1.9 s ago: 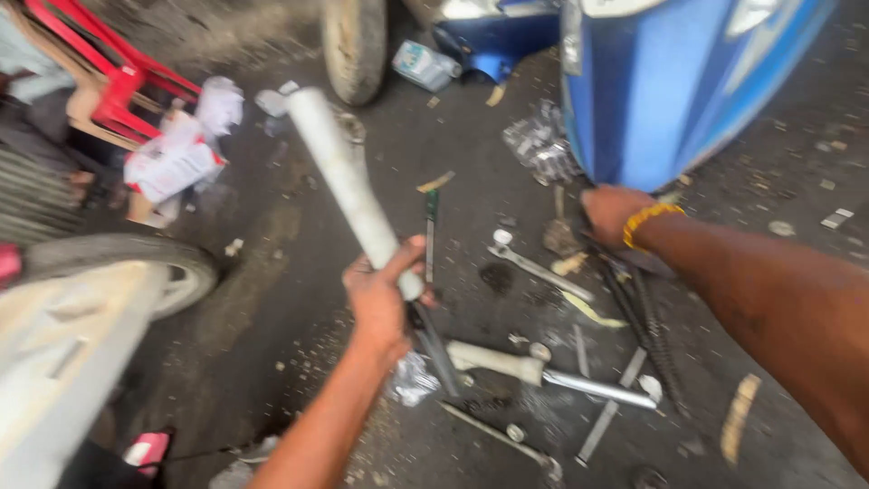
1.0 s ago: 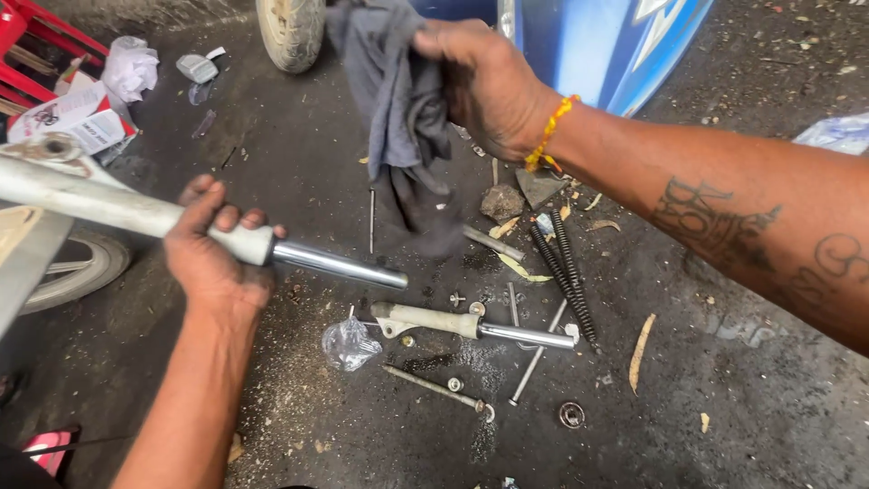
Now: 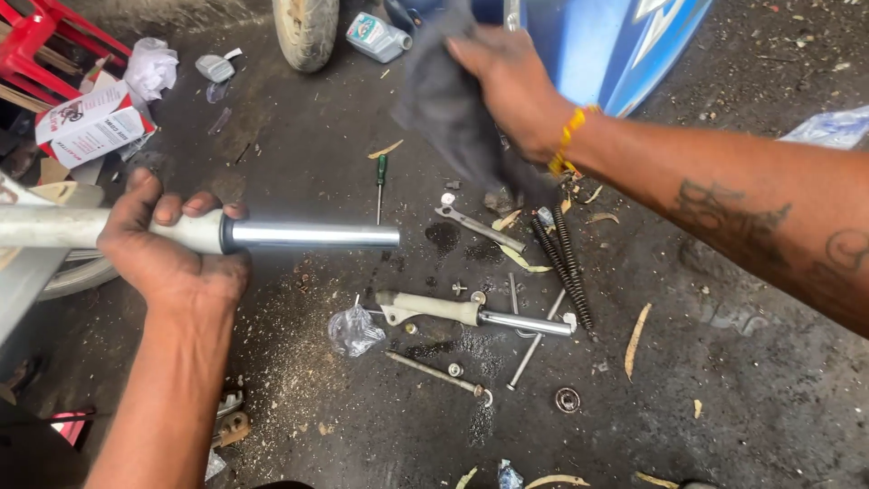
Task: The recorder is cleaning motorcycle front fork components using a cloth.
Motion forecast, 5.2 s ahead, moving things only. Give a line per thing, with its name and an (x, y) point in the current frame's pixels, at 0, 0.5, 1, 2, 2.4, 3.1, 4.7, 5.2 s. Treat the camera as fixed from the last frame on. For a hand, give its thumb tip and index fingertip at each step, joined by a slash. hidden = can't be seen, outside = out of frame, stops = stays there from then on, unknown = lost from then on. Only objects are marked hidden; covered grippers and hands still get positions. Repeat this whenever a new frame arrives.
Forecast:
white fork leg with chrome tube: (156, 230) (163, 223) (158, 247) (199, 266) (179, 263) (172, 272) hidden (168, 264)
dark grey cloth rag: (455, 109) (351, 253) (311, 255) (342, 256) (545, 118) (489, 134) (508, 233) (437, 243)
left hand: (150, 193)/(136, 183) (131, 171)/(137, 168) (113, 188)/(118, 189) (143, 212)/(146, 209) (88, 228)/(106, 230) (63, 224)/(92, 225) unknown
right hand: (443, 75)/(440, 95) (366, 281)/(371, 231) (403, 281)/(397, 264) (440, 275)/(434, 250) (552, 74)/(543, 89) (500, 68)/(493, 83) (496, 214)/(484, 205) (419, 204)/(398, 186)

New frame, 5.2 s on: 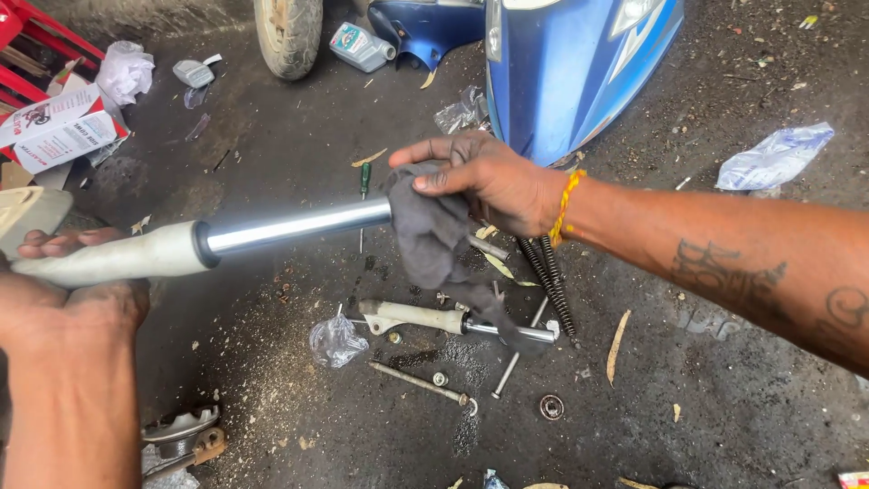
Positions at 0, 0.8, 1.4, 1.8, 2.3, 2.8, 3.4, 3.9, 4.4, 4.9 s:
white fork leg with chrome tube: (149, 253) (173, 248) (183, 246) (169, 254) (183, 250) (188, 246) (223, 262) (229, 256) (219, 247) (225, 256)
dark grey cloth rag: (432, 234) (392, 204) (436, 259) (456, 242) (453, 258) (388, 224) (378, 232) (350, 252) (379, 329) (430, 274)
left hand: (15, 254)/(28, 250) (4, 226)/(63, 238) (15, 214)/(66, 219) (9, 226)/(73, 229) (38, 217)/(107, 228) (80, 249)/(92, 237) (181, 244)/(184, 236) (193, 225)/(189, 250) (186, 225)/(171, 229) (184, 233)/(179, 230)
right hand: (415, 193)/(393, 177) (370, 252)/(354, 171) (414, 217)/(400, 210) (443, 200)/(426, 181) (434, 225)/(429, 185) (410, 250)/(384, 194) (409, 258)/(347, 257) (378, 282)/(328, 281) (366, 286)/(339, 262) (410, 231)/(393, 207)

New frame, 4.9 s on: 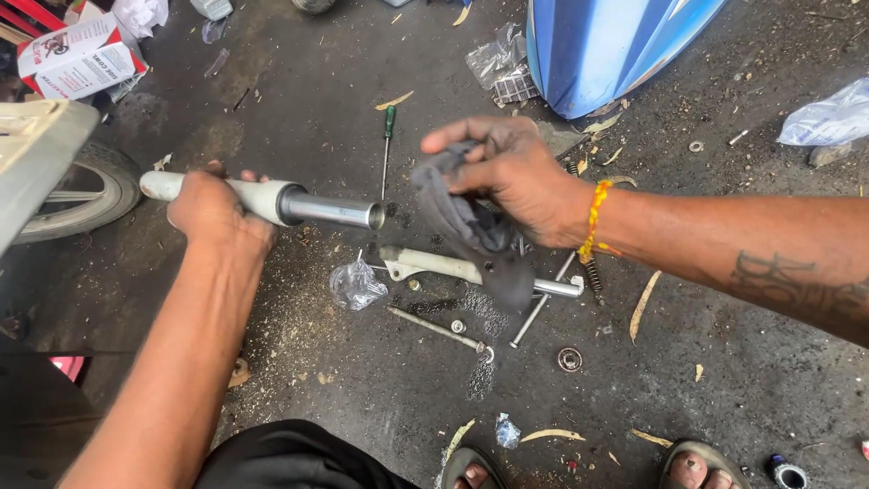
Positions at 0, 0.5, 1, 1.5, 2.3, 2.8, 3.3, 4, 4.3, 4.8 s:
white fork leg with chrome tube: (254, 198) (264, 206) (276, 198) (267, 192) (251, 189) (235, 185) (272, 197) (265, 196) (263, 191) (274, 193)
dark grey cloth rag: (468, 224) (411, 264) (430, 295) (474, 205) (311, 208) (433, 318) (427, 319) (421, 324) stops
left hand: (213, 171)/(208, 168) (232, 178)/(229, 174) (235, 168)/(232, 165) (237, 162)/(241, 157) (197, 156)/(233, 158) (169, 112)/(188, 138) (219, 122)/(225, 138) (228, 131)/(234, 140) (225, 122)/(232, 136) (232, 128)/(239, 139)
right hand: (451, 177)/(432, 151) (377, 231)/(349, 198) (407, 232)/(399, 229) (423, 132)/(433, 156) (319, 232)/(293, 185) (385, 282)/(404, 264) (376, 281)/(393, 271) (377, 296)/(370, 306) (379, 286)/(370, 292) (386, 290)/(375, 311)

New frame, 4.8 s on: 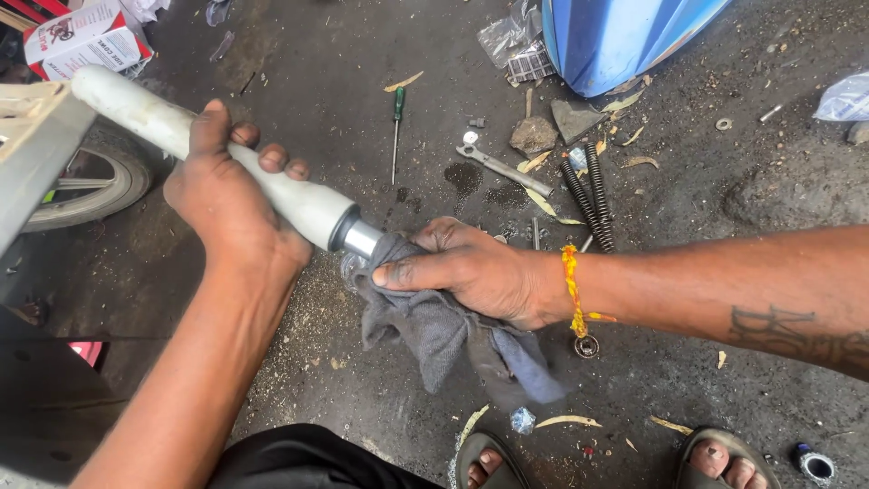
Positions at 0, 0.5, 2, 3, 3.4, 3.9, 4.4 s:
white fork leg with chrome tube: (265, 181) (267, 183) (217, 176) (194, 202) (109, 174) (166, 204) (170, 206)
dark grey cloth rag: (434, 322) (431, 326) (416, 301) (480, 299) (552, 188) (563, 174) (530, 190)
left hand: (213, 111)/(222, 123) (228, 113)/(232, 121) (167, 116)/(176, 129) (59, 127)/(80, 142) outside/(8, 138) (113, 141)/(118, 159) (133, 143)/(134, 162)
right hand: (388, 283)/(379, 305) (370, 277)/(363, 293) (325, 269)/(334, 283) (422, 275)/(424, 266) (491, 163)/(493, 140) (527, 168)/(540, 123) (539, 158)/(546, 168)

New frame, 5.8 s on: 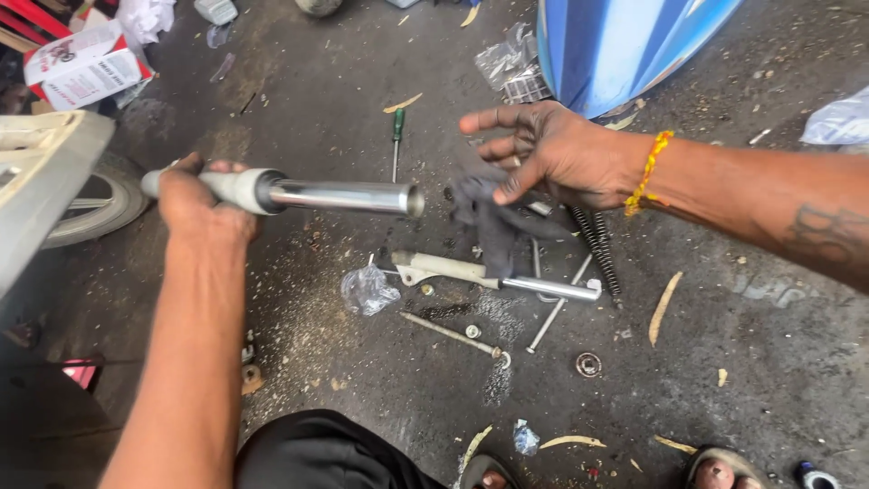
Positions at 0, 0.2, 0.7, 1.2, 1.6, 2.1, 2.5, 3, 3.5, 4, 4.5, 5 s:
white fork leg with chrome tube: (248, 189) (234, 201) (251, 185) (256, 186) (268, 174) (275, 181) (284, 172) (276, 168) (276, 178) stops
dark grey cloth rag: (492, 220) (510, 242) (534, 227) (426, 221) (442, 231) (469, 259) (494, 263) (512, 236) (508, 232) (506, 231) (498, 241) (474, 215)
left hand: (203, 166)/(207, 156) (188, 166)/(197, 172) (197, 161)/(203, 163) (207, 168)/(214, 173) (198, 149)/(204, 159) (203, 143)/(212, 156) (206, 129)/(216, 134) (194, 128)/(199, 134) (208, 146)/(215, 154) (226, 154)/(235, 148) (247, 154)/(262, 152) (236, 156)/(254, 157)
right hand: (512, 208)/(473, 146) (530, 228)/(539, 178) (518, 194)/(513, 174) (434, 202)/(410, 134) (421, 198)/(401, 145) (446, 212)/(441, 184) (475, 219)/(459, 202) (493, 187)/(475, 169) (500, 172)/(465, 164) (491, 177)/(454, 163) (475, 195)/(440, 179) (444, 210)/(418, 176)

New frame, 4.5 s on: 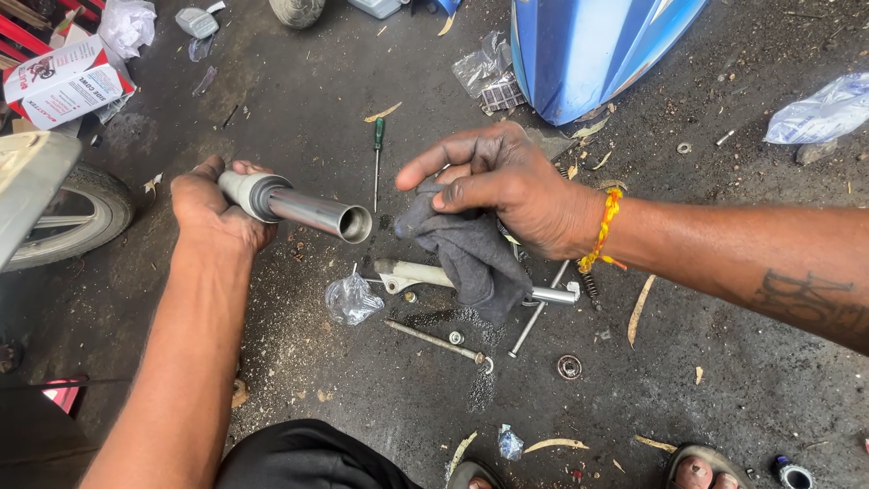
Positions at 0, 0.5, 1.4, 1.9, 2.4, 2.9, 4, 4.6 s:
white fork leg with chrome tube: (255, 194) (250, 197) (226, 194) (213, 171) (232, 169) (273, 149) (236, 189) (223, 202)
dark grey cloth rag: (468, 251) (436, 229) (433, 271) (467, 251) (471, 270) (479, 259) (502, 244) (500, 239)
left hand: (219, 166)/(235, 164) (207, 169)/(226, 169) (133, 174)/(152, 167) (100, 104)/(140, 111) (92, 78)/(159, 101) (166, 71)/(201, 54) (37, 167)/(115, 182) (43, 167)/(126, 186)
right hand: (443, 206)/(408, 190) (407, 223)/(376, 191) (415, 228)/(416, 187) (454, 208)/(451, 172) (459, 203)/(448, 186) (477, 188)/(467, 184) (478, 173)/(447, 169) (484, 175)/(454, 176)

